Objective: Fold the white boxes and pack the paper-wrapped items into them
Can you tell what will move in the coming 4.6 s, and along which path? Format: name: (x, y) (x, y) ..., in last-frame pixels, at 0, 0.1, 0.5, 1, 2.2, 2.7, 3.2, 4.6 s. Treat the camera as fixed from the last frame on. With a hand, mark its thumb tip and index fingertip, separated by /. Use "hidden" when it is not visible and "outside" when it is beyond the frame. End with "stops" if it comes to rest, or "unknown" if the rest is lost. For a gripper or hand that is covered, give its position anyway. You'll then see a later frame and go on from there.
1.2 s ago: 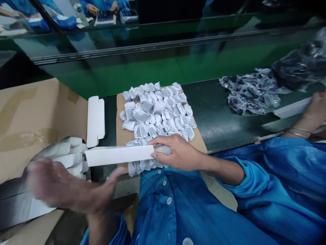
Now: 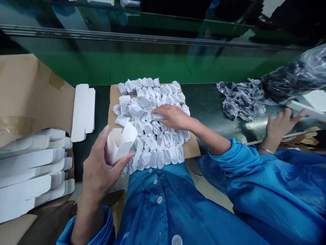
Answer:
white cardboard box: (120, 144) (119, 146) (128, 143) (103, 167) (154, 146) (212, 123) (213, 121) hidden
paper-wrapped item: (157, 114) (159, 112) (160, 108) (150, 156) hidden hidden hidden hidden
paper-wrapped item: (144, 102) (144, 102) (144, 102) (144, 102) (144, 102) (145, 102) (156, 115) (164, 106)
left hand: (131, 152)/(111, 126) (131, 153)/(117, 129) (132, 157)/(134, 145) (130, 163)/(141, 167) (169, 148)/(171, 132) (150, 107)/(140, 89) (149, 122)/(142, 94) (125, 109)/(112, 89)
right hand: (162, 120)/(153, 113) (162, 115)/(156, 110) (163, 114)/(161, 105) (159, 157)/(145, 152) (163, 151)/(156, 131) (209, 108)/(210, 107) (155, 111)/(151, 98) (170, 97)/(166, 94)

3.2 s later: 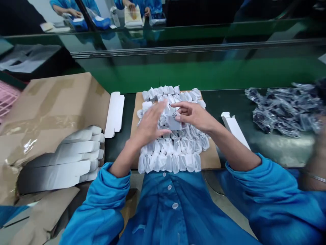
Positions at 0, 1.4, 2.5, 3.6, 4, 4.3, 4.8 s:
white cardboard box: (114, 114) (114, 114) (161, 158) (172, 141) (145, 131) (161, 157) (162, 156)
paper-wrapped item: (174, 121) (182, 113) stops
left hand: (167, 127)/(163, 102) (147, 114)/(138, 98) (142, 161)/(129, 138) (145, 132)/(147, 127) (171, 150)/(129, 120) (170, 154)/(146, 123) (176, 158)/(155, 126)
right hand: (174, 118)/(170, 106) (189, 105)/(185, 101) (176, 163)/(175, 156) (184, 143)/(174, 131) (165, 155)/(167, 132) (165, 152)/(162, 123) (167, 161)/(163, 142)

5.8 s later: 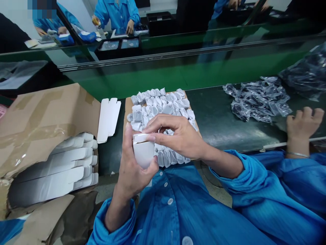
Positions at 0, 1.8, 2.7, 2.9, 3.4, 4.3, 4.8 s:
white cardboard box: (144, 151) (149, 128) (138, 140) (136, 144) (137, 149) (221, 121) (218, 121)
white cardboard box: (111, 118) (111, 118) (111, 118) (111, 118) (111, 118) (106, 115) (147, 106)
paper-wrapped item: (168, 109) (168, 109) (161, 130) (157, 134) (160, 137) hidden hidden
right hand: (146, 137)/(144, 136) (160, 142)/(152, 130) (168, 133)/(161, 126) (168, 132)/(162, 131) (165, 136)/(159, 137) (220, 103)/(215, 100) (151, 120)/(148, 119)

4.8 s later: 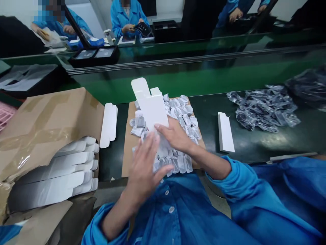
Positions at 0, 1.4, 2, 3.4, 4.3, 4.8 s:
white cardboard box: (153, 114) (142, 152) (151, 150) (158, 139) (155, 142) (155, 141)
left hand: (162, 156)/(150, 132) (152, 144)/(132, 130) (159, 148)/(151, 133) unknown
right hand: (155, 127)/(152, 125) (147, 169)/(144, 138) (152, 114)/(155, 125) (165, 149)/(158, 141) (212, 133)/(207, 131) (210, 121)/(208, 121)

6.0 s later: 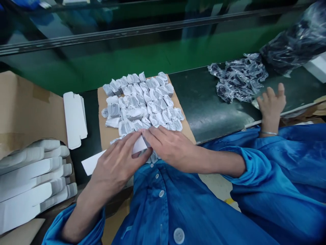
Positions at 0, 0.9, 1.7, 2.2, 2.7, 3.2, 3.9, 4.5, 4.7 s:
white cardboard box: (115, 154) hidden (196, 112) hidden hidden hidden hidden hidden hidden
white cardboard box: (74, 119) (73, 111) (114, 112) (136, 142) (137, 122) (125, 149) (122, 149) (119, 152) (115, 170)
left hand: (134, 154)/(152, 147) (86, 124)/(65, 114) (133, 150)/(115, 135) (114, 145)/(113, 139) (88, 153)/(78, 135) (127, 145)/(99, 125) (135, 144)/(87, 124) (132, 152)/(91, 121) (130, 170)/(86, 144)

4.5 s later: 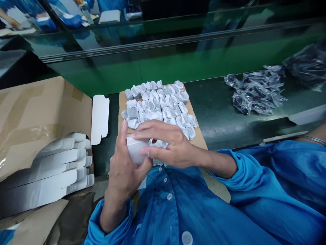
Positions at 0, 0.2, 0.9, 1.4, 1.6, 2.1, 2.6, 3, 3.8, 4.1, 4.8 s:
white cardboard box: (138, 150) (133, 166) (132, 139) (130, 143) (126, 142) (122, 143) (123, 149) (119, 159) (128, 154) (190, 106) (221, 120)
white cardboard box: (100, 119) (100, 119) (100, 119) (100, 119) (100, 119) (100, 119) (100, 119) (100, 119) (100, 119) (100, 119) (146, 109)
paper-wrapped item: hidden (152, 118) (152, 118) (167, 117) (162, 114) (170, 113) (154, 137) (147, 140) hidden hidden hidden
left hand: (151, 152)/(125, 121) (147, 168)/(119, 139) (139, 145)/(136, 130) (146, 141)/(154, 133) (137, 143)/(147, 136) (132, 143)/(141, 137) (133, 151)/(145, 146) (132, 154)/(149, 150) (144, 152)/(154, 146) (119, 126)/(104, 110) (154, 148)/(142, 129)
right hand: (139, 150)/(131, 143) (137, 166)/(124, 161) (151, 120)/(150, 113) (169, 122)/(163, 111) (167, 116)/(164, 109) (174, 106)/(173, 102) (162, 137)/(156, 127) (157, 136)/(154, 136) (146, 148)/(134, 133) (206, 93)/(204, 81) (148, 122)/(147, 116)

